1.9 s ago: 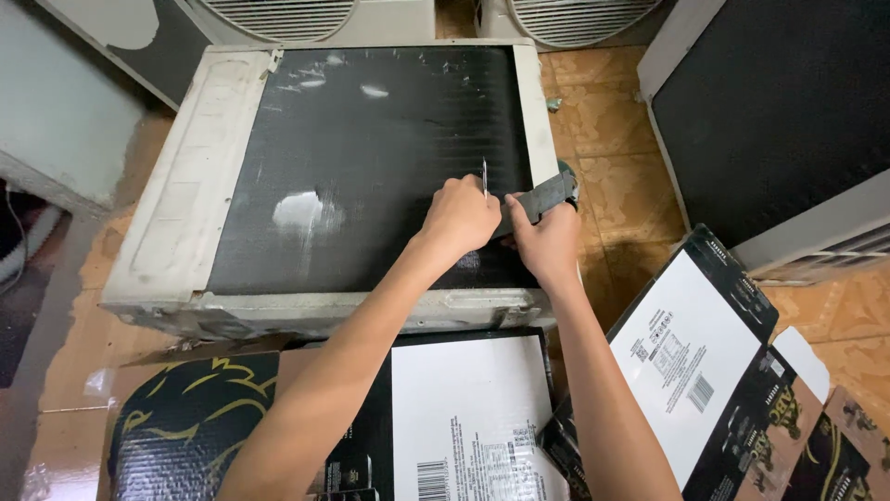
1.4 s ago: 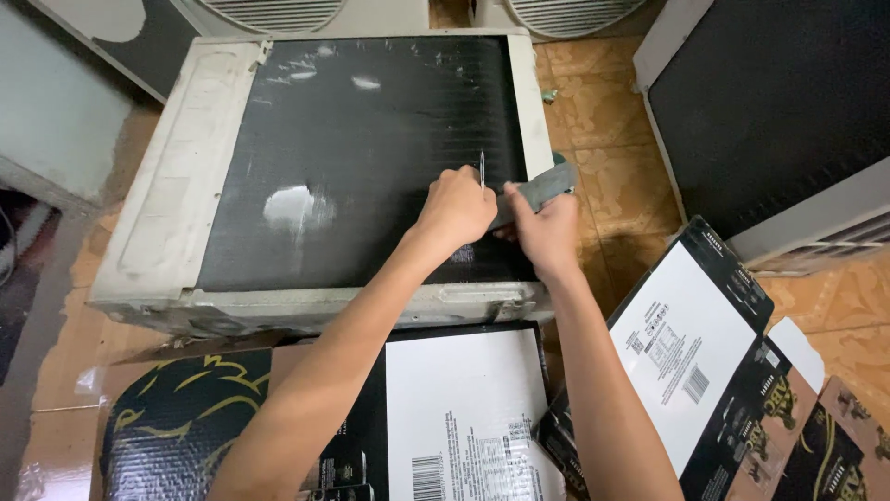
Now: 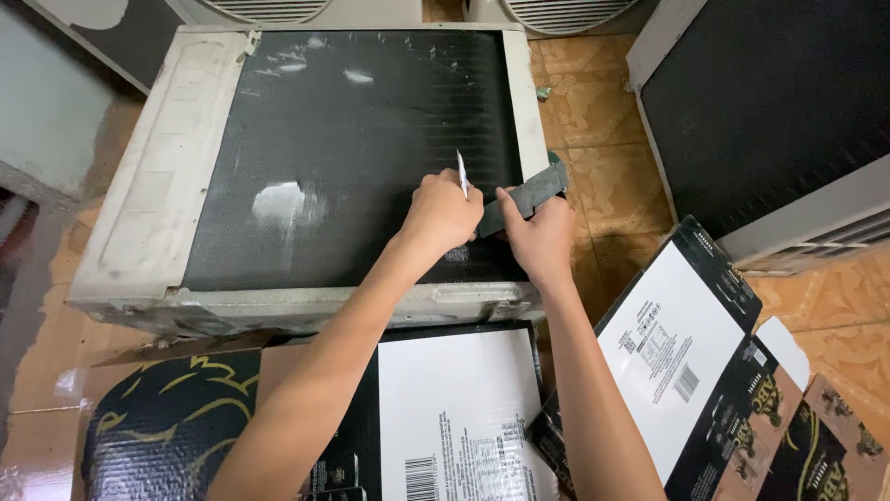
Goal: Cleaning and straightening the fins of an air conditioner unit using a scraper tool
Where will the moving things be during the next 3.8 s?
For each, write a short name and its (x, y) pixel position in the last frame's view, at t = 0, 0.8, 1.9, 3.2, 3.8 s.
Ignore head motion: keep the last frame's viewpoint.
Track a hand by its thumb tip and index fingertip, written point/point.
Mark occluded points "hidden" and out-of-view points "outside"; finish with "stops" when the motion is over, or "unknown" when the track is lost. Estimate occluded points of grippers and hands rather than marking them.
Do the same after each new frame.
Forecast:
metal scraper with white and blue label: (462, 175) (479, 173) (382, 220) (345, 225) (350, 232)
flat gray metal strip: (523, 198) (531, 194) (556, 195) (547, 186) (540, 190)
left hand: (467, 191)/(464, 201) (471, 185)/(477, 198) (414, 229)/(406, 194) (327, 238)/(326, 197) (332, 248)/(340, 209)
right hand: (500, 192)/(502, 201) (495, 199)/(494, 197) (530, 183)/(534, 180) (520, 183)/(540, 169) (505, 195)/(528, 178)

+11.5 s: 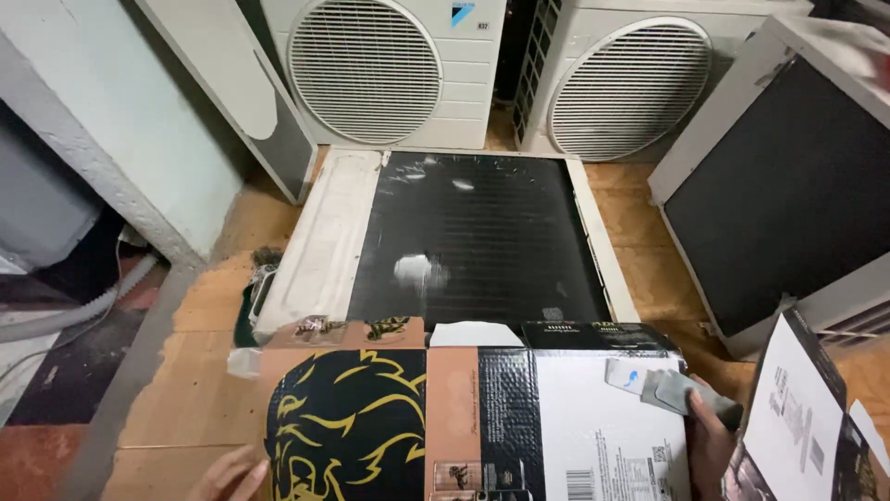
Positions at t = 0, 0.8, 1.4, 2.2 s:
metal scraper with white and blue label: (641, 381) (655, 485) (654, 500) hidden
flat gray metal strip: (694, 398) (707, 460) (695, 466) hidden
flattened cardboard beer carton with lion print: (476, 422) (479, 448) (479, 449) (484, 441)
left hand: (263, 472)/(254, 457) (252, 471)/(248, 488) (433, 389)/(417, 328) (429, 397)/(395, 364)
right hand: (695, 398)/(688, 378) (709, 458)/(698, 445) (704, 467)/(690, 451) unknown

